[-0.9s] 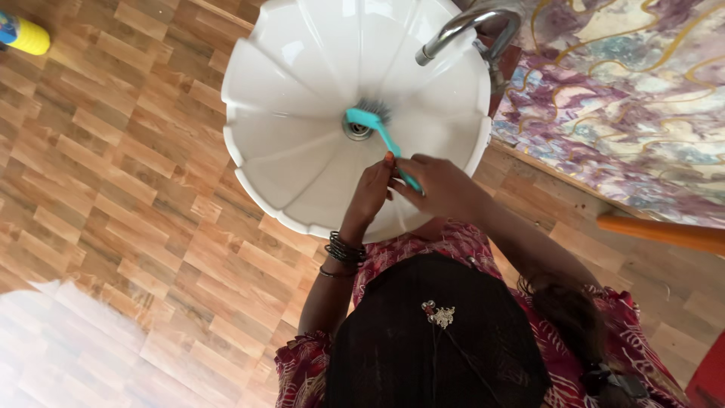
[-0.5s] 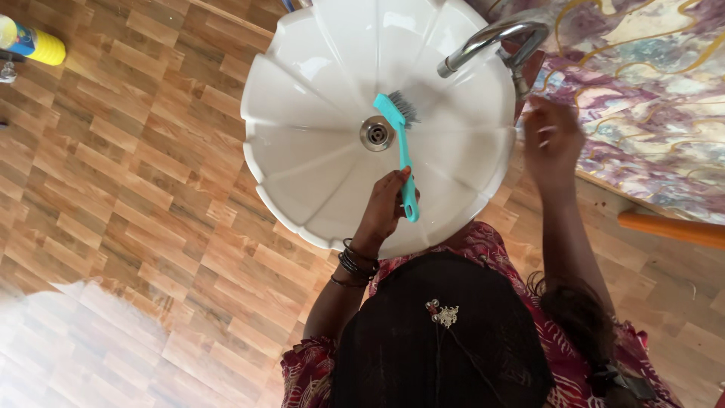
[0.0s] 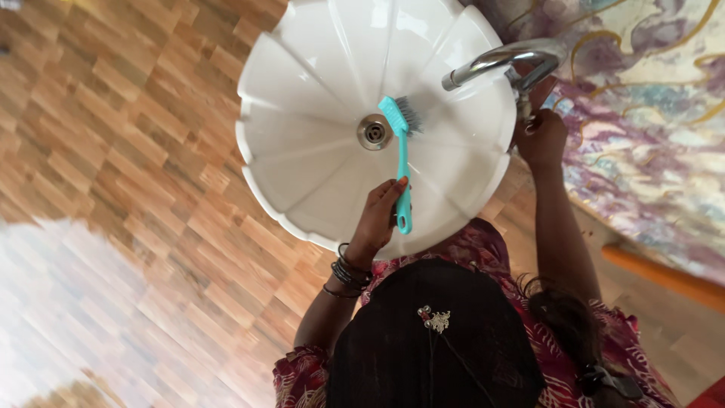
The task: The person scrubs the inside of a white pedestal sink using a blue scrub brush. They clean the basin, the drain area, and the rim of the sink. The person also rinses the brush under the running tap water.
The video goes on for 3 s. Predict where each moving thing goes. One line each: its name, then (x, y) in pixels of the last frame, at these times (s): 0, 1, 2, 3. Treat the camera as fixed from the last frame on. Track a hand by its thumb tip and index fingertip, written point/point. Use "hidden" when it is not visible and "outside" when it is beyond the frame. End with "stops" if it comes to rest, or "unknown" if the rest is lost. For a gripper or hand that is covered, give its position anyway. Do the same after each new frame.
turquoise scrub brush: (402, 153) (423, 166) (394, 151) (387, 134)
chrome tap handle: (524, 113) (505, 125) (491, 119) (470, 111)
left hand: (401, 180)/(410, 189) (430, 189)/(445, 190) (400, 170)/(416, 174) (397, 156)/(406, 166)
right hand: (519, 120)/(531, 118) (502, 136)/(513, 131) (499, 114)/(496, 121) (460, 124)/(478, 115)

